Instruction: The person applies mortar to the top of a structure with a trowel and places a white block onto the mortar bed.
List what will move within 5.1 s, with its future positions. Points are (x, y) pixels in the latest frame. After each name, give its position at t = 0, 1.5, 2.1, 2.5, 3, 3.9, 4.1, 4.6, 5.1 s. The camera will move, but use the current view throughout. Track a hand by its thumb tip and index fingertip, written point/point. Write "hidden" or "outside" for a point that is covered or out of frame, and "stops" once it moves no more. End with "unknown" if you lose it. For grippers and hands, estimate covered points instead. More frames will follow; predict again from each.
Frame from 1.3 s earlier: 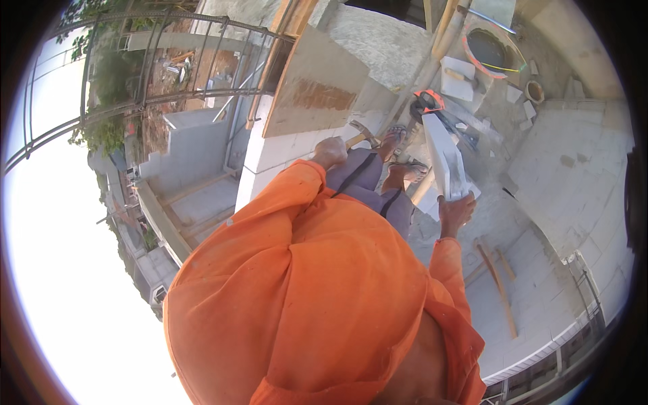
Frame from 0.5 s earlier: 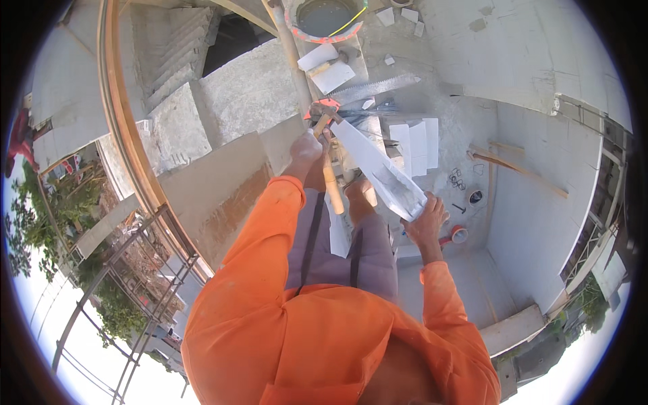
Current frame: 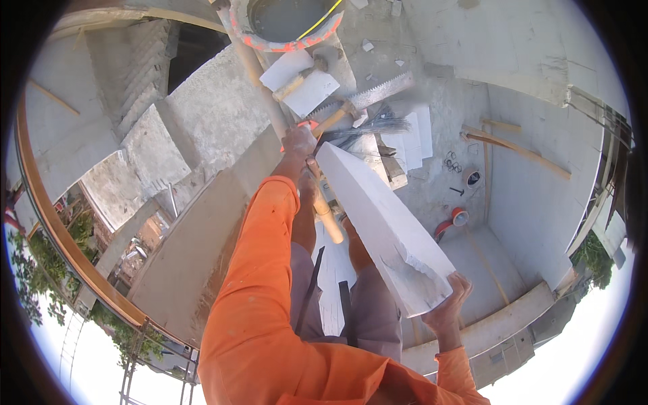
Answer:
wooden-handled hammer: (335, 116) (323, 122) stops
masonry trowel: (306, 73) (288, 21) (133, 198) (234, 389) (232, 377) (258, 373) (244, 386) (220, 101) hidden
large white notched block: (385, 229) (378, 222) (380, 212) (378, 212) (377, 186) (379, 199) (383, 208) (385, 220) (388, 214)
left hand: (310, 134)/(307, 124) (276, 36)/(278, 38) (180, 281)/(177, 234) (261, 400)/(255, 379) (262, 378)/(246, 374) (290, 376)/(284, 374) (276, 386)/(267, 384) (225, 153)/(210, 142) (286, 25)/(279, 30)
right hand: (420, 295)/(451, 277) (418, 297)/(446, 278) (429, 270)/(458, 240) (430, 245)/(462, 210) (432, 213)/(464, 177) (436, 230)/(468, 194) (431, 239)/(461, 207) (432, 274)/(458, 249) (427, 282)/(464, 258)

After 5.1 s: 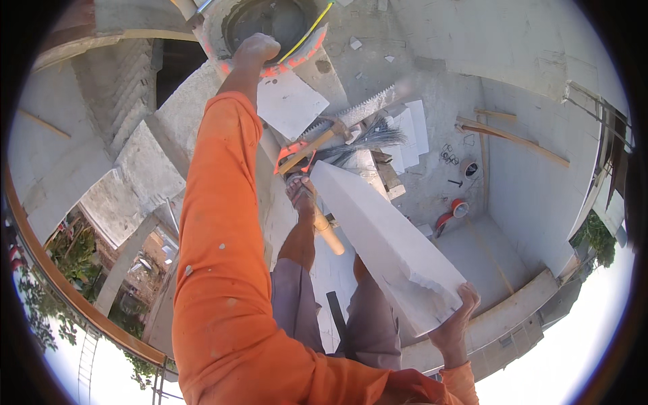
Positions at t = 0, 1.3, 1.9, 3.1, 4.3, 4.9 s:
masonry trowel: hidden (272, 393) (288, 382) (296, 380) (250, 353) (239, 54)
large white notched block: (388, 246) (379, 223) (374, 222) (372, 226) (375, 247) (378, 257)
left hand: (270, 43)/(263, 48) outside/(289, 394) (308, 392)/(302, 389) (319, 387)/(314, 383) (275, 369)/(266, 365) (240, 86)/(225, 77)
right hand: (427, 308)/(462, 288) (441, 248)/(475, 213) (440, 247)/(476, 212) (440, 251)/(479, 215) (426, 282)/(460, 250) (415, 309)/(442, 294)

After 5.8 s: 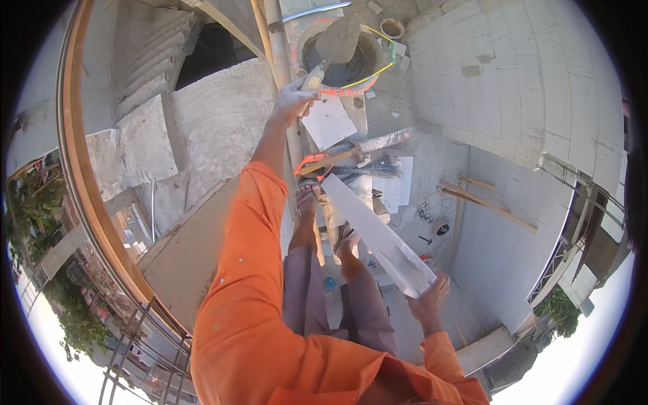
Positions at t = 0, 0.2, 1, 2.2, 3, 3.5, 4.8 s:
masonry trowel: (329, 55) (302, 76) (229, 365) (265, 389) (283, 395) (288, 386) (253, 344)
large white notched block: (378, 236) (379, 231) (368, 240) (367, 234) (366, 232) (364, 234) (367, 240)
left hand: (318, 95)/(319, 84) (285, 156)/(286, 124) (255, 390)/(237, 383) (289, 401)/(281, 400) (288, 402)/(290, 400) (293, 390)/(297, 385) (280, 370)/(271, 366)
right hand: (410, 290)/(436, 269) (413, 283)/(440, 258) (413, 263)/(443, 234) (408, 253)/(437, 223) (408, 248)/(435, 216) (410, 254)/(439, 223) (413, 265)/(442, 236)

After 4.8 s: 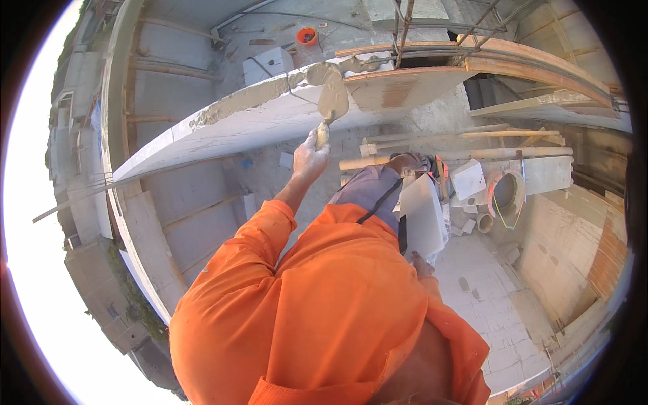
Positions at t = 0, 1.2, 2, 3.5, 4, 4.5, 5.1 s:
masonry trowel: (329, 111) (499, 195) stops
large white notched block: (423, 217) (430, 222) (445, 214) (456, 162) (447, 179) (471, 197) (404, 187)
left hand: (326, 147)/(311, 131) (482, 190)/(486, 184) (399, 219)/(413, 202) (449, 194)/(439, 168) (444, 211)/(437, 179) (437, 207)/(446, 160) (385, 200)/(391, 165)
right hand: (414, 253)/(428, 269) (399, 244)/(418, 256) (437, 223)/(451, 236) (459, 186)/(448, 160) (457, 203)/(445, 183) (518, 242)/(527, 200) (510, 228)/(518, 173)

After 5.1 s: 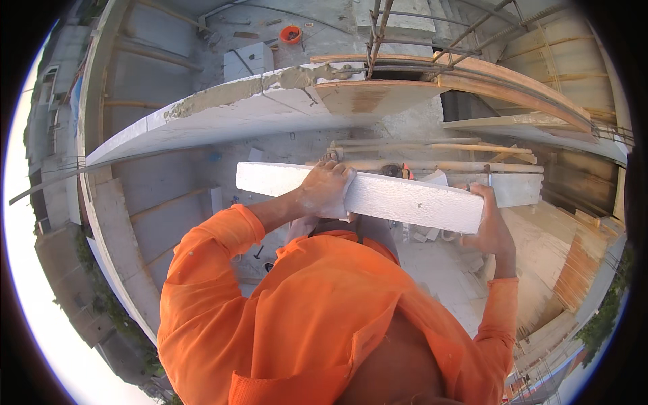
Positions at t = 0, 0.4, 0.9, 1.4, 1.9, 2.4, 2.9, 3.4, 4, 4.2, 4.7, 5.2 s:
large white notched block: (359, 194) (307, 165) (260, 77) (268, 56) (285, 55) (284, 58) (284, 59) (281, 62) (275, 71) (280, 79) stops
left hand: (340, 205)/(349, 172) (278, 181)/(280, 148) (190, 122)/(193, 77) (204, 80)/(216, 42) (219, 76)/(235, 40) (218, 76)/(234, 41) (221, 82)/(235, 51) (222, 87)/(234, 50) (227, 89)/(240, 54) (228, 93)/(240, 57) stops
right hand: (464, 240)/(475, 189) (343, 178)/(329, 138) (232, 95)/(227, 73) (253, 65)/(246, 45) (268, 64)/(263, 41) (264, 65)/(262, 44) (269, 69)/(263, 50) (264, 71)/(263, 50) (433, 77)/(432, 68) (429, 69)/(433, 60) (431, 80)/(438, 65) (431, 81)/(437, 66)

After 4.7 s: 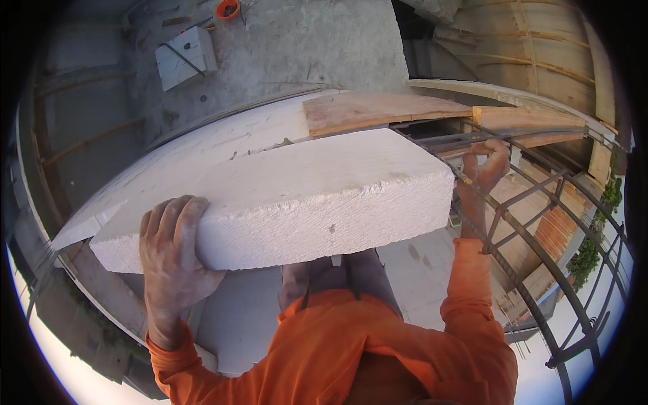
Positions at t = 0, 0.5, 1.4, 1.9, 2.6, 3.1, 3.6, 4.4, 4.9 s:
large white notched block: (283, 205) (284, 208) (254, 169) (181, 179) (176, 185) (188, 185) (232, 176) (274, 173) (296, 190)
left hand: (214, 251)/(204, 203) (215, 251)/(205, 201) (218, 227)/(194, 151) (182, 248)/(153, 199) (187, 255)/(166, 216) (183, 246)/(151, 186) (207, 238)/(195, 139) (260, 226)/(246, 137) (288, 212)/(285, 120)
right hand: (470, 154)/(485, 140) (468, 152)/(482, 139) (454, 175)/(468, 172) (351, 225)/(352, 217) (340, 225)/(342, 217) (381, 182)/(395, 166) (370, 144)/(391, 126) (353, 136)/(377, 114) (365, 138)/(386, 113)

